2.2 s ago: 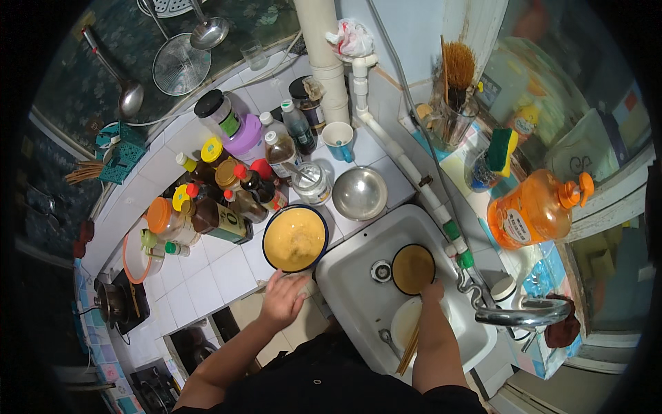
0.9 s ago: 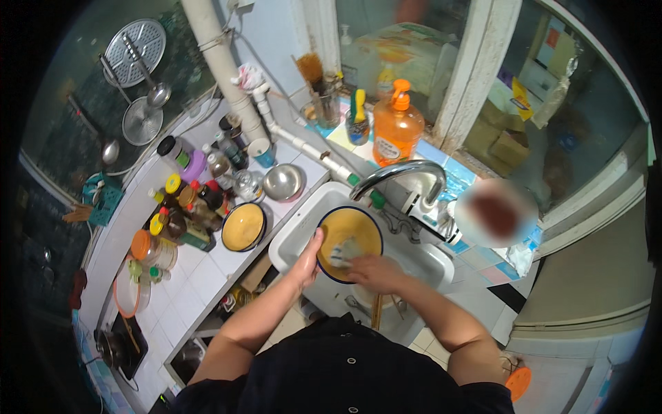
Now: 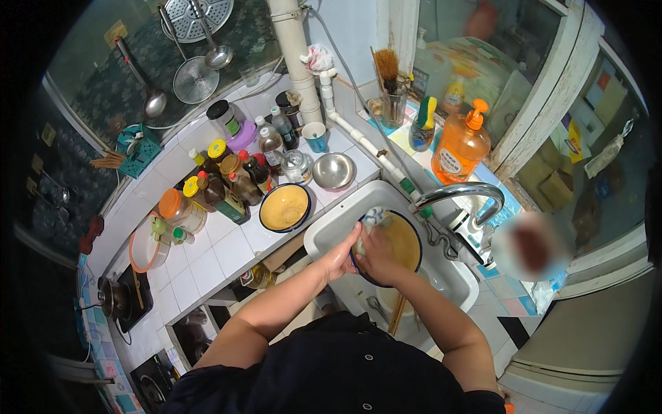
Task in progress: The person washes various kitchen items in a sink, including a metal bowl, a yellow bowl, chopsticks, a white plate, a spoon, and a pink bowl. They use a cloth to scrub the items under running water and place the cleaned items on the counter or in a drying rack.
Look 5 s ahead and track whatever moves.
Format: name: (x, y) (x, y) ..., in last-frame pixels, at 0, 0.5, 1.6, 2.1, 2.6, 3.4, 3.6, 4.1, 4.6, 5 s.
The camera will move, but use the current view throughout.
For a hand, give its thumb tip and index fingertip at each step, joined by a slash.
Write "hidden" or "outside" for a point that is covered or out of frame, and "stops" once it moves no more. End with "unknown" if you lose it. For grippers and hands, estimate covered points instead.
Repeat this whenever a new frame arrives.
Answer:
yellow bowl with dark blue rim: (389, 245) (376, 226) (282, 206) stops
bunch of wooden chopsticks: (397, 313) (397, 313) (397, 313) (399, 301) (398, 257) (399, 272) (396, 273) (406, 248) (375, 232) (370, 228)
grey striped dishcloth: (372, 223) (407, 256) (423, 291) (410, 302) (395, 281) (410, 259) (424, 243) (396, 246) (398, 285) (392, 277)
left hand: (354, 224)/(371, 239) (350, 227)/(348, 220) (266, 218)/(272, 227) (273, 252)/(270, 244) (379, 290)/(376, 271) (379, 290)/(375, 286) (382, 296)/(376, 302) (387, 268)/(379, 266) (355, 182)/(363, 198) (372, 211)/(376, 225)
right hand: (359, 254)/(363, 232) (397, 252)/(402, 239) (426, 283)/(427, 279) (394, 300)/(403, 302) (397, 254)/(392, 257) (426, 238)/(416, 236) (438, 230)/(428, 232) (404, 235)/(397, 236) (388, 267)/(389, 263) (408, 251)/(395, 253)

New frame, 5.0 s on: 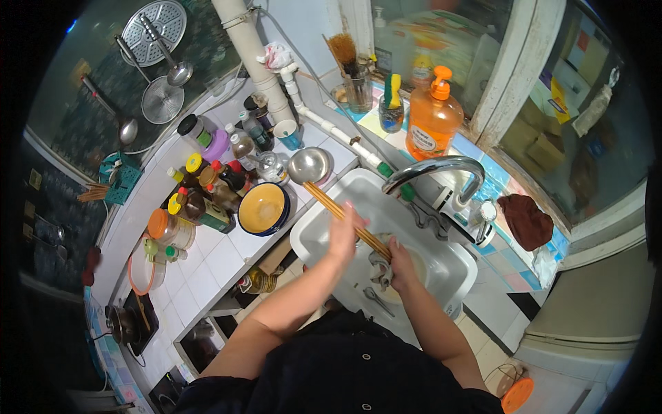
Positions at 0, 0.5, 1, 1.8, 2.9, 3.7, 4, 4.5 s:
bunch of wooden chopsticks: (348, 220) (312, 170) (309, 165) (309, 171) stops
white deep plate: (398, 275) (398, 275) (398, 275) (399, 279) (382, 253) (375, 247) stops
grey striped dishcloth: (381, 267) (389, 267) (416, 283) (396, 290) (363, 278) (364, 267) (385, 263) (399, 239)
left hand: (347, 203)/(353, 216) (319, 193)/(314, 194) (313, 192)/(300, 176) (334, 268)/(338, 249) (360, 264)/(361, 264) (351, 261)/(346, 242) (348, 259)/(344, 241) (349, 261)/(348, 246)
right hand: (394, 238)/(382, 242) (390, 264)/(391, 261) (412, 288)/(422, 279) (391, 307)/(391, 300) (368, 284)/(365, 276) (376, 297)/(359, 279) (405, 282)/(388, 272) (400, 252)/(412, 237)

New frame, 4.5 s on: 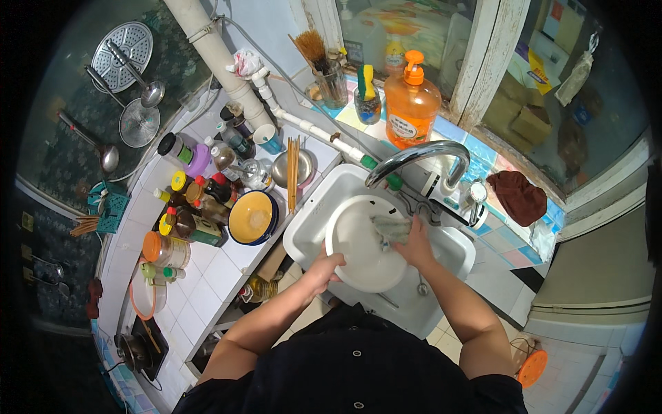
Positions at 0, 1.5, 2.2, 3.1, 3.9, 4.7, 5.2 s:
white deep plate: (368, 243) (353, 218) (367, 229) (348, 240) (337, 233) (250, 289) (206, 288)
grey striped dishcloth: (391, 230) (386, 237) (405, 226) (338, 212) (364, 261) (292, 296) (245, 281)
left hand: (343, 260)/(341, 244) (365, 270)/(373, 252) (338, 270)/(359, 265) (340, 223)/(345, 217) (354, 260)/(353, 250) (272, 315)/(269, 305) (224, 305)/(221, 299)
right hand: (394, 243)/(405, 226) (383, 244)/(385, 237) (399, 232)/(398, 227) (345, 203)/(349, 186) (363, 239)/(343, 241) (290, 264)/(273, 272) (237, 263)/(235, 267)

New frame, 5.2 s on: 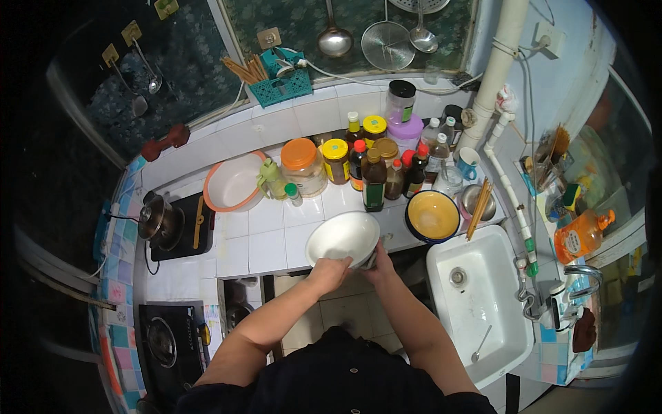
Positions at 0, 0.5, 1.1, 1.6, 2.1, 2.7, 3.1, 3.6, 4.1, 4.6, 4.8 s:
white deep plate: (342, 240) (337, 229) (347, 225) stops
grey striped dishcloth: (371, 259) (373, 255) (476, 321) (440, 332) (476, 317) (464, 349) stops
metal spoon: (447, 339) (447, 339) (447, 339) (437, 337) (475, 311) (466, 308) (480, 318) (505, 310) (516, 276) (515, 279) (512, 285)
metal spoon: (481, 345) (481, 345) (481, 345) (481, 345) (481, 345) (477, 340) (478, 331) (514, 314) (522, 283) (522, 286) (520, 289)
left hand: (351, 269)/(348, 261) (337, 265)/(338, 261) (366, 266)/(373, 249) (428, 310)/(437, 299) (470, 316)/(468, 311) (460, 318)/(456, 318) (472, 325)/(472, 320) (495, 314)/(491, 311) (506, 286)/(504, 291) stops
right hand: (379, 239)/(367, 238) (378, 249)/(373, 246) (469, 326)/(472, 325) (438, 339)/(447, 331) (477, 313)/(471, 309) (461, 353)/(470, 351) (466, 347)/(468, 346) (537, 320)/(537, 321) (568, 319)/(566, 325) (568, 320)/(574, 317) (530, 289)/(530, 284)

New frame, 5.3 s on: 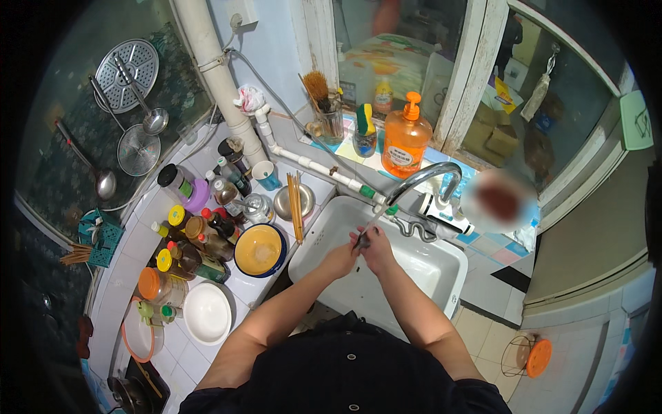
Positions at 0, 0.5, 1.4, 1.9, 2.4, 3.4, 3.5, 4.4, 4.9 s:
metal spoon: (358, 242) (359, 254) (353, 242) (351, 250) (355, 247) (364, 238) (367, 243) (375, 244) (390, 240)
metal spoon: (362, 242) (364, 252) (358, 243) (356, 252) (358, 251) (369, 241) (370, 246) (379, 246) (392, 243)
left hand: (358, 249)/(356, 253) (363, 254)/(367, 259) (360, 239)/(359, 245) (355, 246)/(360, 246) (353, 229)/(358, 231) (366, 230)/(368, 231) (367, 230)/(369, 230) (364, 222)/(370, 224) (383, 220)/(384, 220)
right hand: (372, 226)/(364, 226) (381, 226)/(378, 230) (472, 217)/(475, 210) (458, 221)/(460, 220) (387, 249)/(385, 251) (366, 244)/(364, 250) (366, 246)/(364, 252) (436, 229)/(438, 224) (469, 220)/(476, 204)

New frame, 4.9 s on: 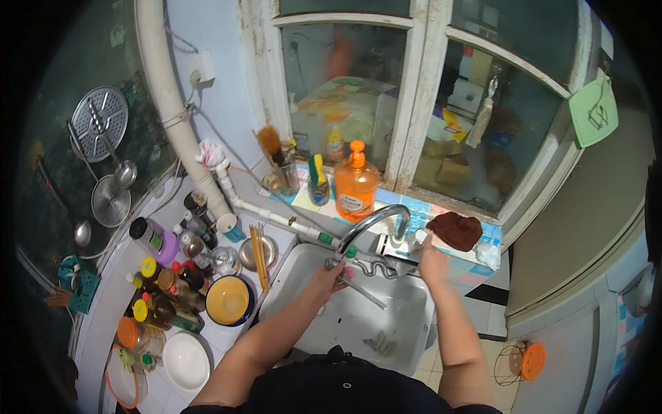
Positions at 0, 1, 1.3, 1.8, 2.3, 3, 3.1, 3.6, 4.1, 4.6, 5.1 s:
metal spoon: (352, 283) (345, 279) (343, 281) (338, 284) (350, 274) (332, 282) (327, 286) (316, 256) (324, 262) (321, 271) (321, 277)
metal spoon: (354, 285) (347, 279) (349, 281) (352, 283) (352, 275) (333, 283) (329, 287) (318, 256) (326, 263) (323, 272) (323, 278)
left hand: (342, 264)/(344, 264) (344, 255)/(345, 255) (334, 247)/(338, 245) (336, 250)/(338, 250) (344, 243)/(344, 249) (328, 256)/(324, 255) (325, 256)/(325, 257) (318, 267)/(327, 268) (362, 289)/(367, 294) (311, 278)/(311, 280) (315, 262)/(323, 268)
right hand: (427, 253)/(433, 236) (366, 273)/(364, 262) (317, 258)/(316, 251) (329, 248)/(324, 253) (350, 254)/(330, 261) (328, 261)/(320, 267) (325, 260)/(318, 265) (309, 253)/(308, 255) (316, 257)/(316, 261) (321, 267)/(324, 279) (332, 287)/(330, 296)

